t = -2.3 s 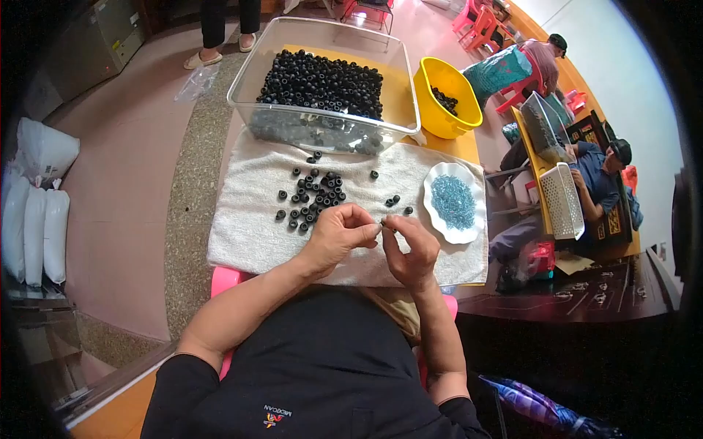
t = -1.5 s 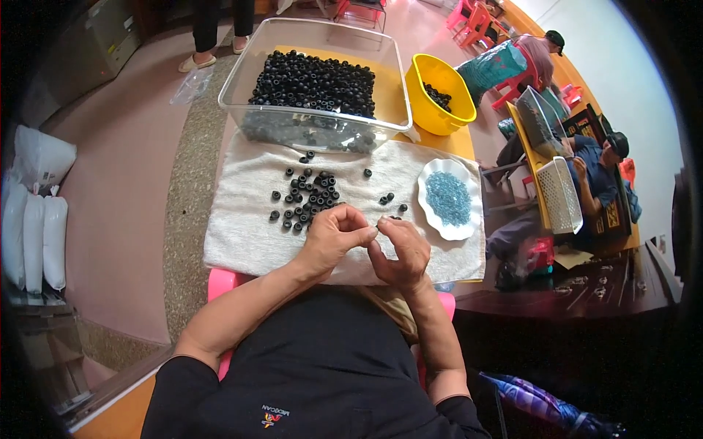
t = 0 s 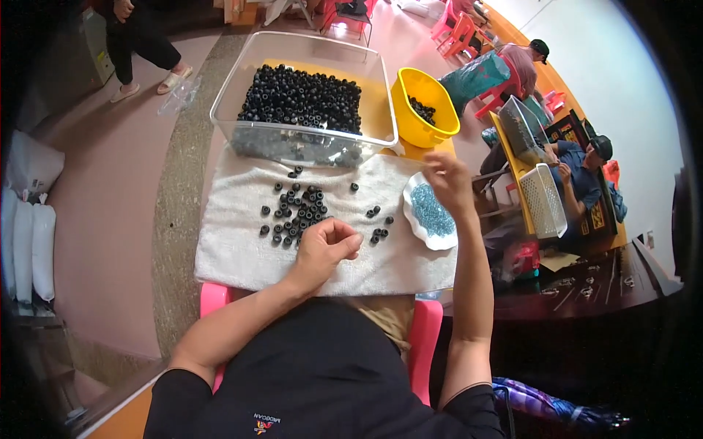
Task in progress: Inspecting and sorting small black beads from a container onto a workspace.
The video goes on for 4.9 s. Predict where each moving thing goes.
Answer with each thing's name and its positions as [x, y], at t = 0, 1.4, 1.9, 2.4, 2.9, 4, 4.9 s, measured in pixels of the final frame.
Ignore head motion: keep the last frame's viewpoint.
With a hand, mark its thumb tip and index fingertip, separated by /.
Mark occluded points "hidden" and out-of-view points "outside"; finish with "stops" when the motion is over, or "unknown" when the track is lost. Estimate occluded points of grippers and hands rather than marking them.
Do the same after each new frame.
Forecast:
black bead: [370, 213] [363, 237] [365, 241] hidden hidden hidden hidden
right hand: [423, 171]/[424, 162] [361, 249]/[364, 234] [359, 255]/[370, 233] [379, 231]/[379, 218] [403, 193]/[402, 184] [420, 232]/[420, 228] [413, 239]/[420, 231]

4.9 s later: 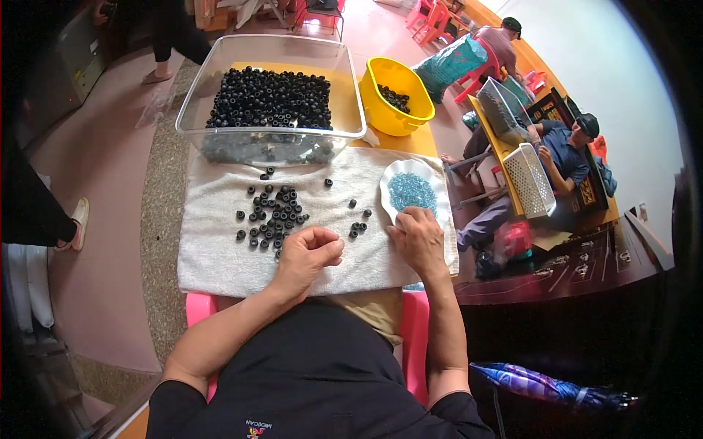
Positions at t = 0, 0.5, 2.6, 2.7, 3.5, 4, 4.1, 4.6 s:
left hand: [340, 244]/[337, 241] [339, 243]/[337, 240] [341, 247]/[340, 243] [341, 247]/[341, 242] [353, 256]/[358, 254] [351, 255]/[351, 253] stops
right hand: [394, 230]/[401, 221] [431, 226]/[430, 219] [433, 231]/[434, 222] [432, 231]/[433, 223] [359, 261]/[357, 251] [361, 251]/[353, 260] [362, 250]/[353, 260] [358, 258]/[356, 255]

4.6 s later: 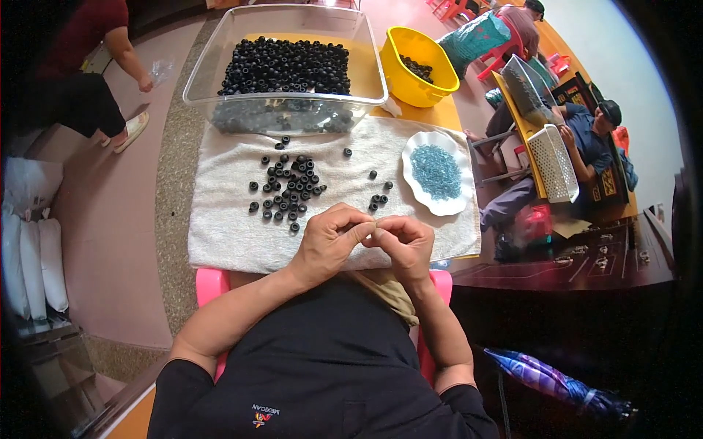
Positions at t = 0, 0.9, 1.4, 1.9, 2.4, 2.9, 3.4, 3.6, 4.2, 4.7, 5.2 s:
black bead: hidden hidden [377, 234] [377, 243] [378, 255] [374, 235] hidden hidden hidden hidden hidden
small black insert cap: [324, 188] [324, 188] [324, 188] [324, 188] [324, 188] [324, 188] [324, 188] [324, 188] [353, 188] [373, 200] [367, 200]
left hand: [370, 228]/[371, 225] [372, 232]/[374, 235] [369, 231]/[372, 233] [372, 242]/[370, 235] [376, 260]/[372, 250] [369, 233]/[361, 231] [382, 248]/[382, 242] [384, 253]/[384, 247] [376, 237]/[377, 233] [368, 224]/[372, 209] [365, 223]/[373, 210]
right hand: [376, 232]/[375, 229] [401, 232]/[399, 215] [379, 238]/[377, 232] [382, 245]/[380, 238] [382, 265]/[379, 258] [371, 251]/[375, 233] [366, 208]/[363, 196] [338, 199]/[330, 186] [358, 192]/[352, 184] [373, 206]/[370, 196] [371, 206]/[369, 196]

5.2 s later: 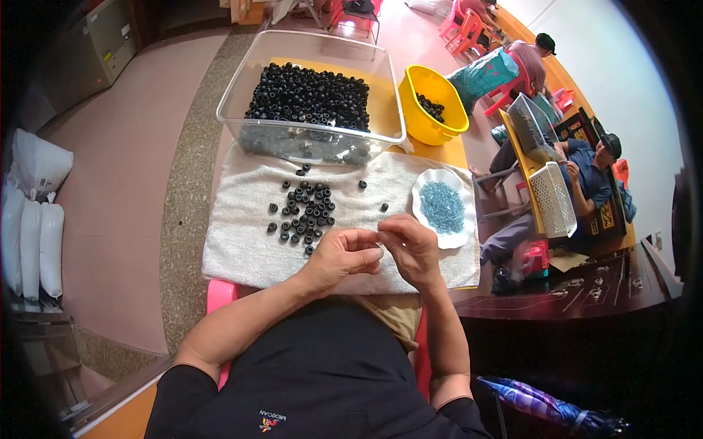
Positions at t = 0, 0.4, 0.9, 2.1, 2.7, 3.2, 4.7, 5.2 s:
small black insert cap: [380, 230] [381, 232] [381, 246] [381, 250] [380, 247] hidden hidden hidden
left hand: [377, 251]/[383, 240] [374, 248]/[380, 241] [378, 256]/[381, 249] [377, 258]/[378, 253] [375, 255]/[373, 247] [374, 262]/[367, 254] [376, 252]/[375, 251] [380, 255]/[377, 253]
right hand: [382, 235]/[381, 226] [385, 240]/[384, 231] [385, 251]/[386, 245] [385, 259]/[383, 251] [384, 260]/[388, 244] [375, 267]/[382, 249] [415, 166]/[417, 160] [366, 196]/[366, 184]

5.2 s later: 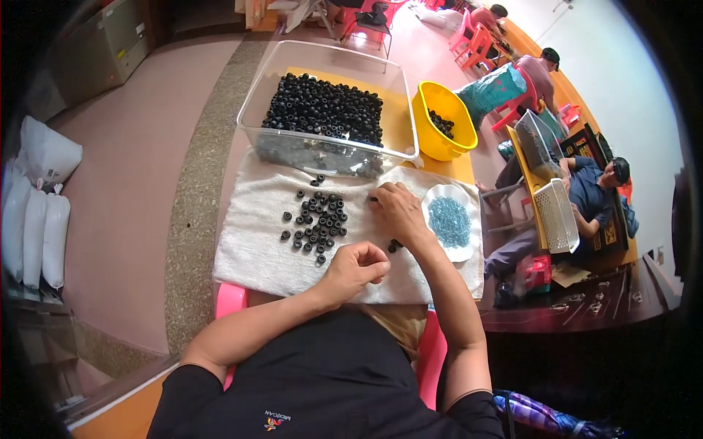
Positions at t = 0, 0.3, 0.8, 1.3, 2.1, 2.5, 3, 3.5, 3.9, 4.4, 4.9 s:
black bead: [372, 198] [376, 219] [380, 250] [382, 251] [382, 249] [371, 235] [374, 238] [378, 246] [379, 248] [381, 249] [387, 259]
small black insert cap: hidden hidden hidden hidden [390, 250] [373, 224] [378, 221] stops
left hand: [388, 265]/[386, 264] [378, 248]/[378, 247] [377, 248]/[377, 243] [378, 249]/[380, 247] [378, 245]/[383, 244] [366, 230]/[369, 228] [369, 239]/[369, 234] [373, 248]/[373, 243] [374, 250]/[374, 246] [376, 251]/[375, 248] [382, 261]/[382, 257]
right hand: [376, 208]/[376, 197] [379, 226]/[377, 215] [380, 256]/[384, 244] [384, 257]/[387, 249] [391, 252]/[392, 249] [383, 229]/[380, 224] [451, 246]/[452, 240] [450, 254]/[452, 247] [446, 254]/[451, 246] [443, 263]/[445, 256] [421, 270]/[424, 265]

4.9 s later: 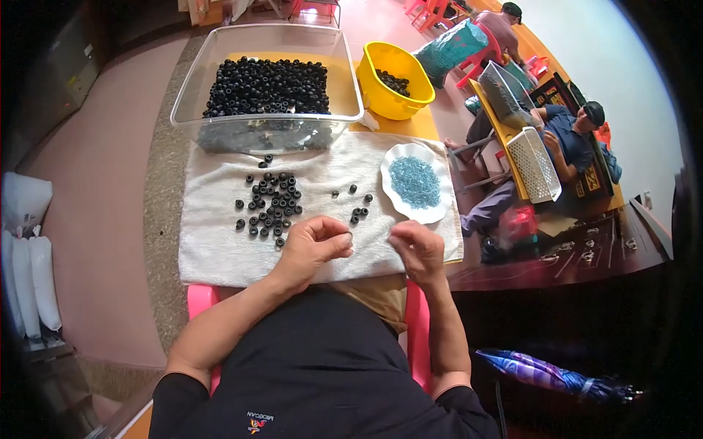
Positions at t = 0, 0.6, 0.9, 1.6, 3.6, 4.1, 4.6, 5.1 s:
black bead: [348, 233] [359, 244] [350, 232] hidden [350, 233] [348, 227] [347, 225] [348, 236]
small black insert cap: [335, 194] [335, 194] [335, 194] [330, 193] [351, 230] hidden hidden hidden
right hand: [391, 239]/[393, 234] [360, 247]/[358, 242] [352, 247]/[351, 234] [344, 197]/[336, 191] [355, 238]/[355, 233] [355, 232]/[354, 223] [346, 238]/[351, 220] [346, 241]/[351, 224]

